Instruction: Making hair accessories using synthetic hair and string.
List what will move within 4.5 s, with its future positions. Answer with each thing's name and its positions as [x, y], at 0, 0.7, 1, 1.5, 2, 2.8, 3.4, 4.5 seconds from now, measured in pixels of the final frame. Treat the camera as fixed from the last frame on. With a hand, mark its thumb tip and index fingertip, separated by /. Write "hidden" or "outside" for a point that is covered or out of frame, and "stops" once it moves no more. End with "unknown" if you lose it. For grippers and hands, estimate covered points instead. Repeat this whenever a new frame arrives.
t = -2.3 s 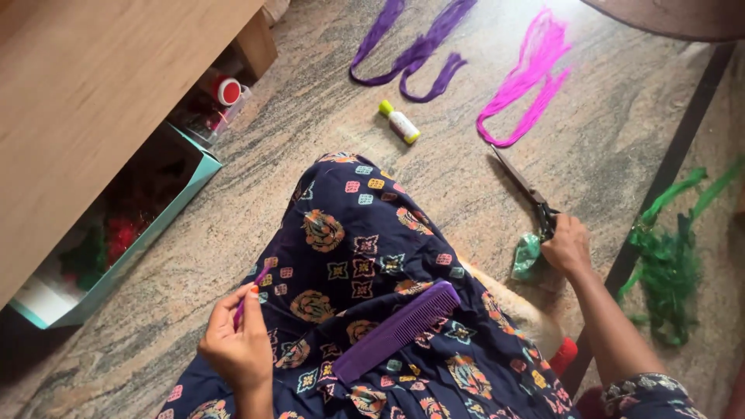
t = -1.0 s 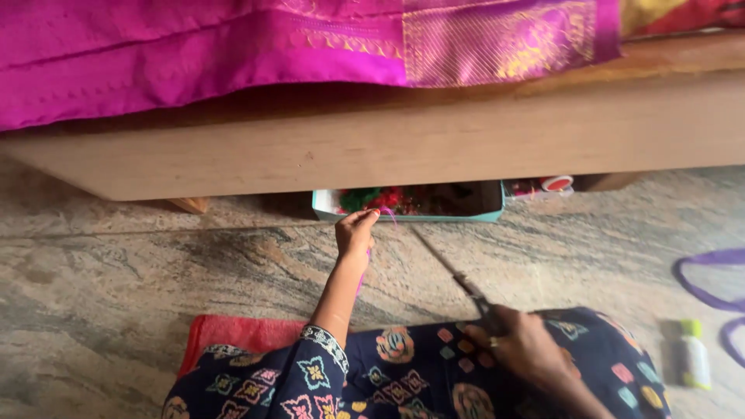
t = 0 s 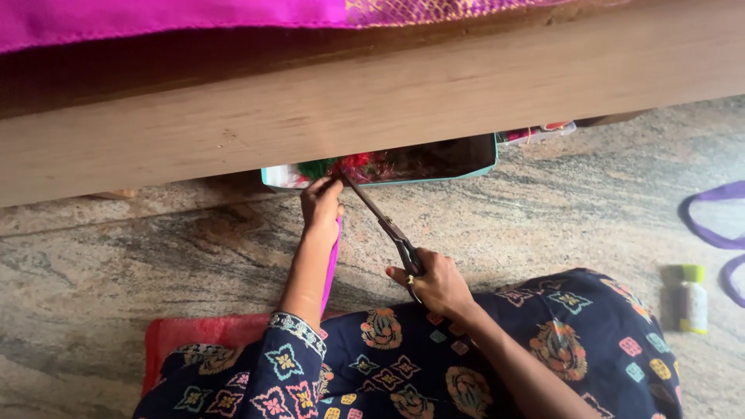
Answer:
large black-handled scissors: [390, 227] [395, 229] [394, 229] [392, 223] [395, 224] [535, 363] [472, 389] [472, 389]
magenta thread bundle: [332, 263] [323, 263] [318, 271] [319, 270] [315, 270] [316, 302] [329, 294] [305, 329]
left hand: [341, 182]/[339, 178] [334, 174]/[332, 173] [338, 173]/[338, 173] [343, 174]/[342, 173] [337, 172]/[336, 171] [315, 195]/[315, 197] [350, 228]/[350, 230] [372, 277]/[373, 279]
right hand: [386, 271]/[418, 282] [391, 275]/[421, 286] [385, 275]/[420, 283] [389, 264]/[419, 276] [385, 266]/[418, 277] outside/[570, 376] [504, 148]/[491, 138] [480, 101]/[493, 82]

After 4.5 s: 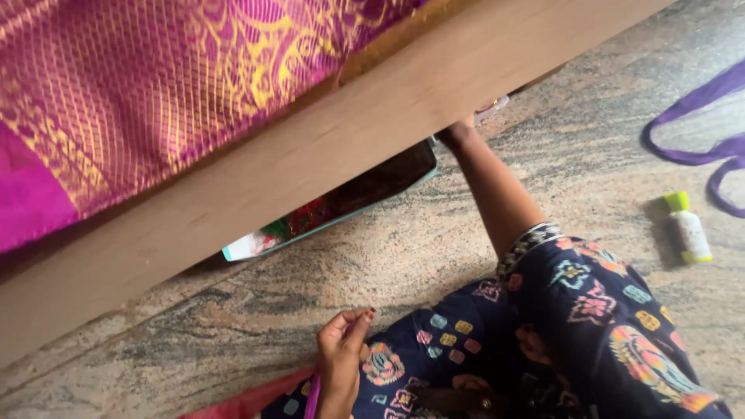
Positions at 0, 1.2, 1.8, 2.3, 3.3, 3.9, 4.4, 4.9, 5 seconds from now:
magenta thread bundle: [314, 393] outside outside outside outside outside outside outside outside
long metal needle: hidden [376, 300] outside outside outside outside outside hidden hidden
left hand: [367, 317]/[369, 318] [366, 390]/[369, 384] outside outside outside outside outside [340, 407]/[347, 411] [339, 397]/[340, 412]
right hand: [420, 104]/[425, 82] [395, 308]/[390, 301] outside/[407, 406] outside outside outside outside outside outside

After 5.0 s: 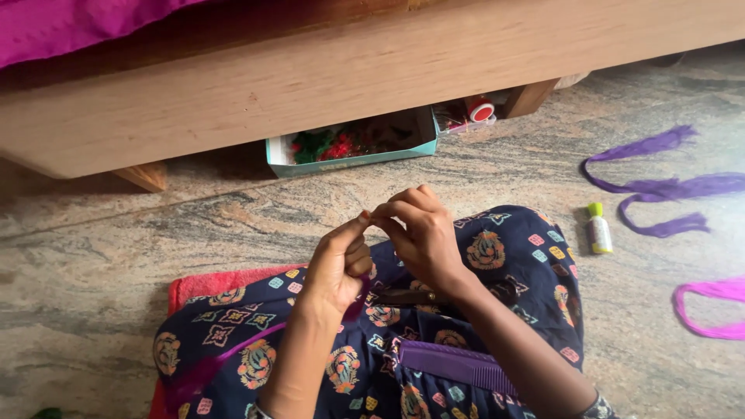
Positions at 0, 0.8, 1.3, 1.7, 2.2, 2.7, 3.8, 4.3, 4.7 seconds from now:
left hand: [360, 215]/[356, 228] [385, 233]/[379, 214] [371, 217]/[373, 219] [370, 210]/[365, 214] [349, 208]/[374, 222] [371, 218]/[370, 220] [379, 210]/[373, 221] [409, 240]/[373, 228] [394, 226]/[385, 225]
right hand: [378, 219]/[376, 214] [389, 218]/[382, 225] [386, 219]/[378, 211] [384, 216]/[383, 212] [385, 221]/[379, 226] [388, 214]/[383, 214] [383, 222]/[376, 226] [386, 221]/[383, 224] [396, 212]/[392, 219]

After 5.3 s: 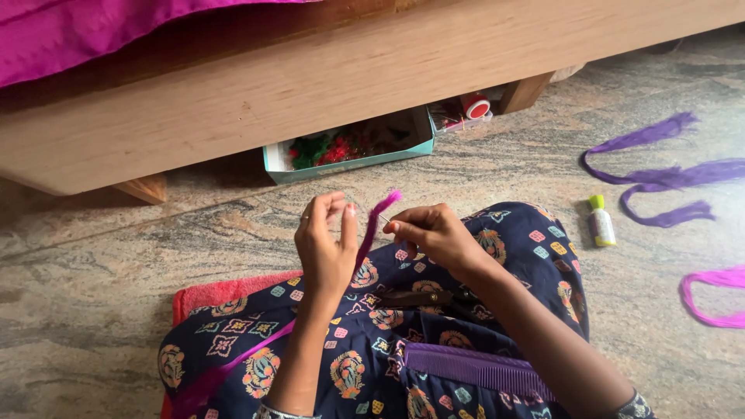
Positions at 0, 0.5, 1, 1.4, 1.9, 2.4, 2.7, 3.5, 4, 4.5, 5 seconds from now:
magenta thread bundle: [277, 335] [280, 334] [284, 334] [294, 330] [285, 335] [286, 335] [334, 259] [316, 299] [316, 292] stops
long metal needle: [388, 221] [386, 228] [377, 228] [379, 223] [375, 230] [375, 227] [389, 196] hidden hidden hidden hidden
left hand: [354, 207]/[354, 203] [373, 225]/[371, 221] [361, 224]/[368, 228] [360, 225]/[368, 228] [342, 216]/[365, 231] [363, 230]/[378, 244] [389, 263]/[399, 286] [248, 351]/[266, 356] [244, 340]/[246, 345] [335, 319]/[342, 327] [336, 315]/[346, 330]
right hand: [393, 227]/[385, 230] [393, 235]/[391, 228] [380, 236]/[382, 228] [384, 225]/[385, 218] [379, 235]/[379, 229] [384, 226]/[380, 222] [393, 197]/[396, 194] [345, 292]/[348, 291] [318, 355]/[314, 346] [330, 350]/[329, 341] [337, 363]/[328, 349]

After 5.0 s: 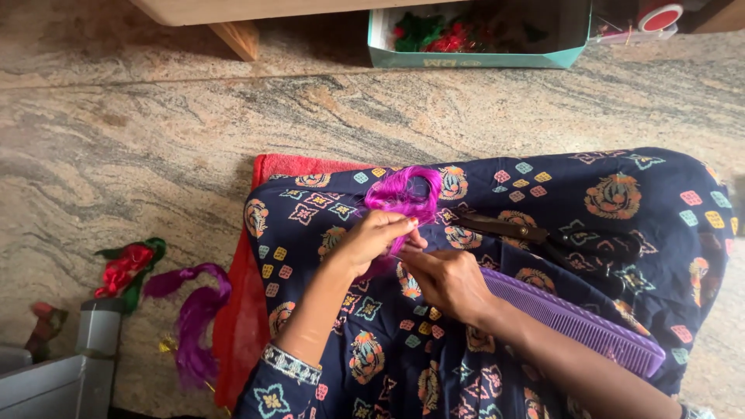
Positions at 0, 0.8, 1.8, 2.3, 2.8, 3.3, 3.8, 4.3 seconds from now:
magenta thread bundle: [403, 198] [410, 204] [461, 131] [567, 37] [526, 115] [558, 112] [577, 103] [661, 94]
long metal needle: hidden hidden [502, 56] [534, 18] outside outside outside outside
left hand: [413, 224]/[419, 240] [389, 270]/[387, 281] [392, 195]/[400, 210] [473, 88]/[471, 103] [566, 51]/[570, 38] [578, 13]/[576, 13] [613, 14]/[599, 20] [593, 10]/[586, 22]
right hand: [407, 269]/[402, 254] [401, 278]/[409, 272] [501, 67]/[535, 85] outside [589, 7]/[593, 9] outside outside outside

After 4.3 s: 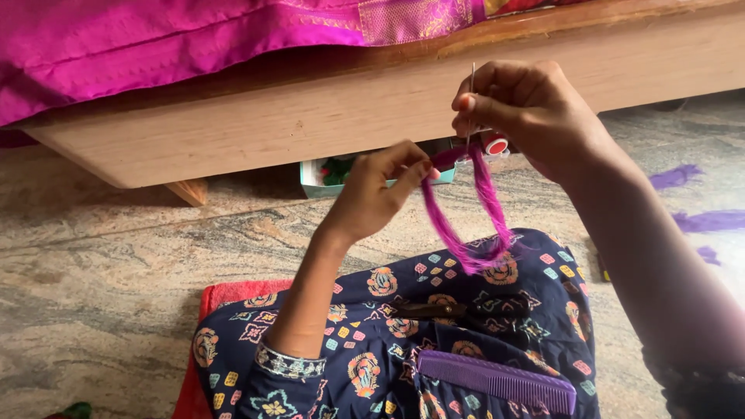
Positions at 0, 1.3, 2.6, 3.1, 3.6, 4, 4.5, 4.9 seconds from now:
large black-handled scissors: [448, 311] [449, 304] [476, 348] [476, 348] [476, 348] [476, 348] hidden hidden
magenta thread bundle: [480, 204] [446, 220] [515, 191] [591, 191] [597, 178] [536, 253] [531, 263] [525, 265]
purple comb: [496, 381] [496, 381] [501, 394] outside [570, 319] [536, 273] [544, 264] [603, 253]
long metal needle: [471, 102] [444, 151] [539, 118] [620, 102] [605, 121] hidden hidden hidden
left hand: [432, 164]/[433, 168] [428, 170]/[437, 158] [534, 133]/[534, 133] [622, 116]/[636, 120] [599, 155]/[601, 178] [504, 307]/[513, 306] [488, 300]/[497, 301] [473, 301]/[484, 305]
right hand: [463, 104]/[458, 109] [456, 312]/[459, 303] [467, 395]/[464, 370] outside [580, 348]/[559, 327] [551, 296]/[549, 281] [557, 283]/[546, 262] [618, 241]/[595, 241]

